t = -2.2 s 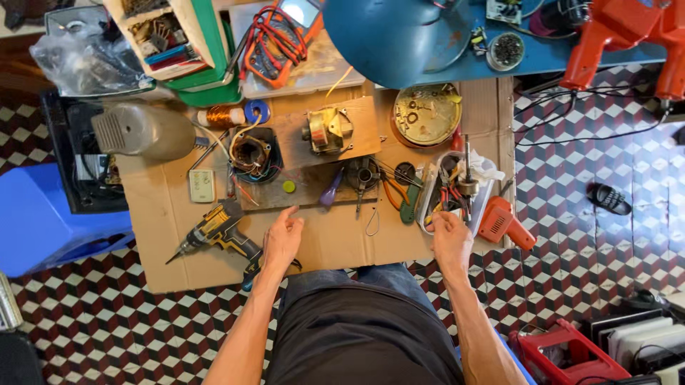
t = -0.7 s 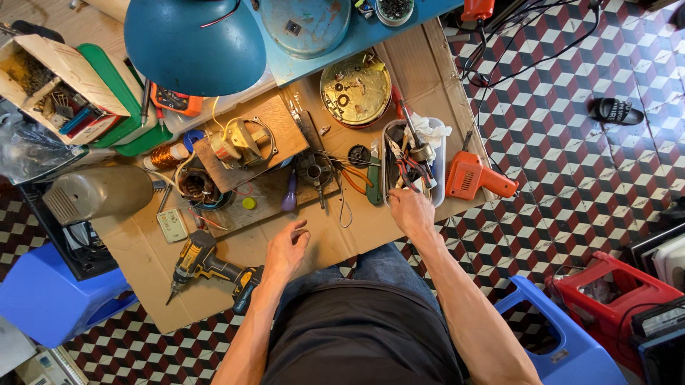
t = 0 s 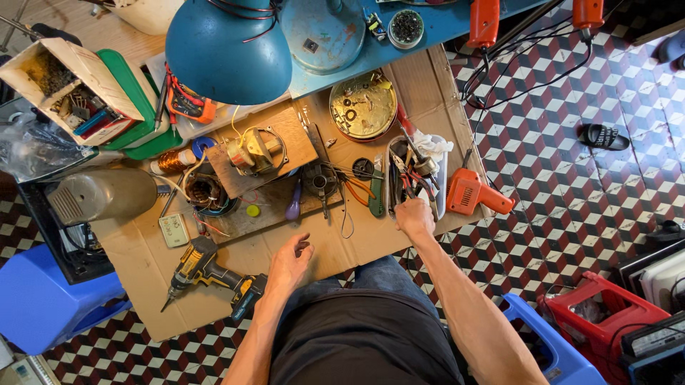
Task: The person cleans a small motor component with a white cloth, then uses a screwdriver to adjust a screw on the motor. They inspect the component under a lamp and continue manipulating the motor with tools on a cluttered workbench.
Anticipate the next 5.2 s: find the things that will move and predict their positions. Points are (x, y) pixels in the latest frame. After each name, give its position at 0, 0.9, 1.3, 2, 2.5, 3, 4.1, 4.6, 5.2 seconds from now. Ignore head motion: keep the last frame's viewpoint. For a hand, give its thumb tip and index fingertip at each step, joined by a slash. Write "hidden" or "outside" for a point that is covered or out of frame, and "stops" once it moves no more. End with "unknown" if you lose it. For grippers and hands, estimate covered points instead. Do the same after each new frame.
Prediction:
small thin metal punch: hidden hidden hidden hidden hidden hidden (402, 199) (341, 212) (198, 164)
left hand: (310, 247)/(305, 233) (310, 252)/(306, 238) (309, 252)/(304, 238) (307, 256)/(303, 242) (311, 262)/(306, 247) (313, 262)/(305, 247) (311, 240)/(308, 229) (337, 218)/(342, 200) (207, 163)/(197, 147)
right hand: (397, 207)/(396, 217) (394, 215)/(393, 224) (394, 183)/(394, 168) (395, 207)/(392, 177) (391, 210)/(394, 167) (386, 197)/(392, 169) (397, 201)/(402, 197) (375, 207)/(364, 203) (444, 191)/(441, 187)

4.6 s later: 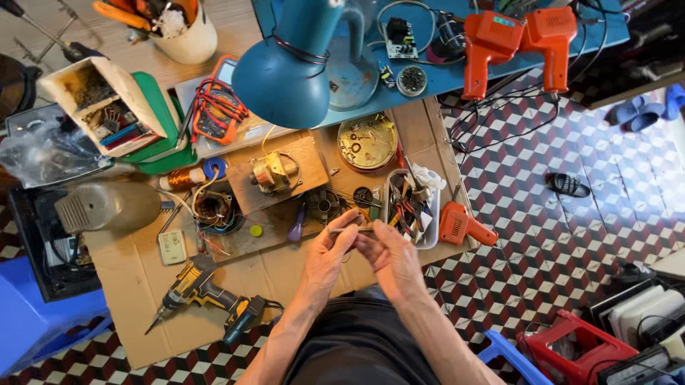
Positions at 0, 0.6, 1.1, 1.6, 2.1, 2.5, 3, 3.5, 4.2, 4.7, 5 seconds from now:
small thin metal punch: (351, 229) (232, 173) (255, 160) (268, 166) (266, 163) (267, 163) (266, 163) (267, 161) (264, 163) (267, 164) (259, 166)
left hand: (349, 233)/(352, 218) (241, 173)/(233, 158) (263, 165)/(256, 160) (276, 168)/(269, 162) (274, 167)/(267, 160) (274, 166)/(267, 161) (275, 167)/(269, 162) (275, 167)/(268, 161) (274, 166)/(267, 164) (277, 167)/(268, 164) (267, 170)/(262, 165)
right hand: (383, 225)/(372, 222) (442, 218)/(438, 215) (409, 224)/(406, 218) (401, 228)/(399, 221) (400, 228)/(399, 222) (399, 231)/(399, 224) (399, 231)/(398, 225) (397, 232)/(396, 226) (400, 231)/(399, 223) (471, 219)/(471, 216) (390, 225)/(388, 220)

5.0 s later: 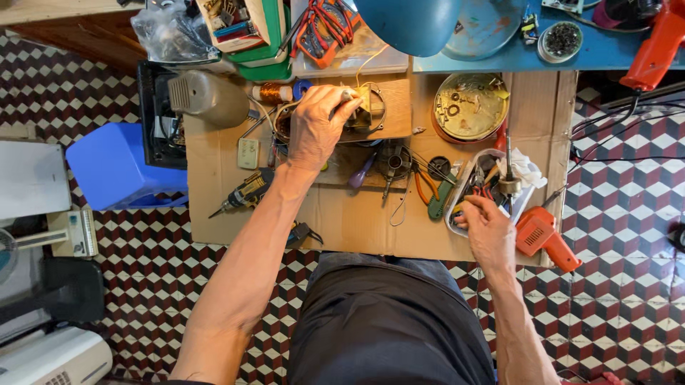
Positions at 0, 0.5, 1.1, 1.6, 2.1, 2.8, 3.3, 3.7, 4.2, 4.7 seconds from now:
red-handled needle-nose pliers: (481, 186) (481, 186) (481, 186) (504, 214) (374, 82) (427, 125) (434, 152) (434, 152) (426, 118) (436, 112)
small thin metal punch: (349, 96) (350, 92) (363, 89) (368, 86) stops
left hand: (356, 103)/(352, 96) (359, 100)/(353, 93) (368, 94)/(362, 87) (374, 94)/(369, 88) stops
right hand: (465, 204)/(465, 198) (411, 222)/(415, 214) (479, 203)/(503, 187) (509, 228)/(492, 212) (384, 136)/(408, 65) (464, 156)/(439, 116) (459, 171)/(443, 142) (450, 172)/(443, 139) (426, 150)/(452, 103) (432, 147)/(458, 102)

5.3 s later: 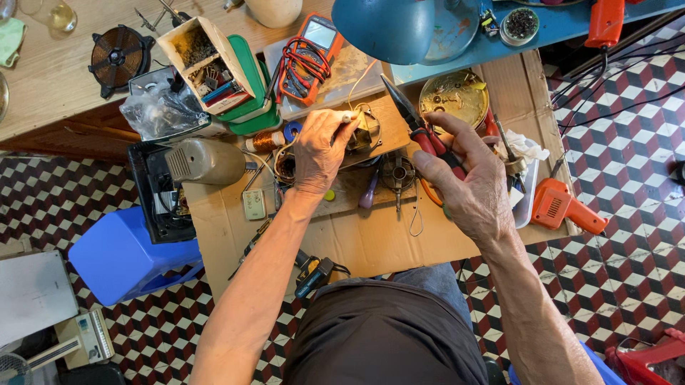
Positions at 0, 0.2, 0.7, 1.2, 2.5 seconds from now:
red-handled needle-nose pliers: (417, 127) (420, 131) (419, 134) (415, 135) (356, 130)
right hand: (421, 158)/(433, 118) (420, 160)/(431, 120) (420, 163)/(431, 125) (415, 164)/(428, 125) (364, 154)/(351, 111)

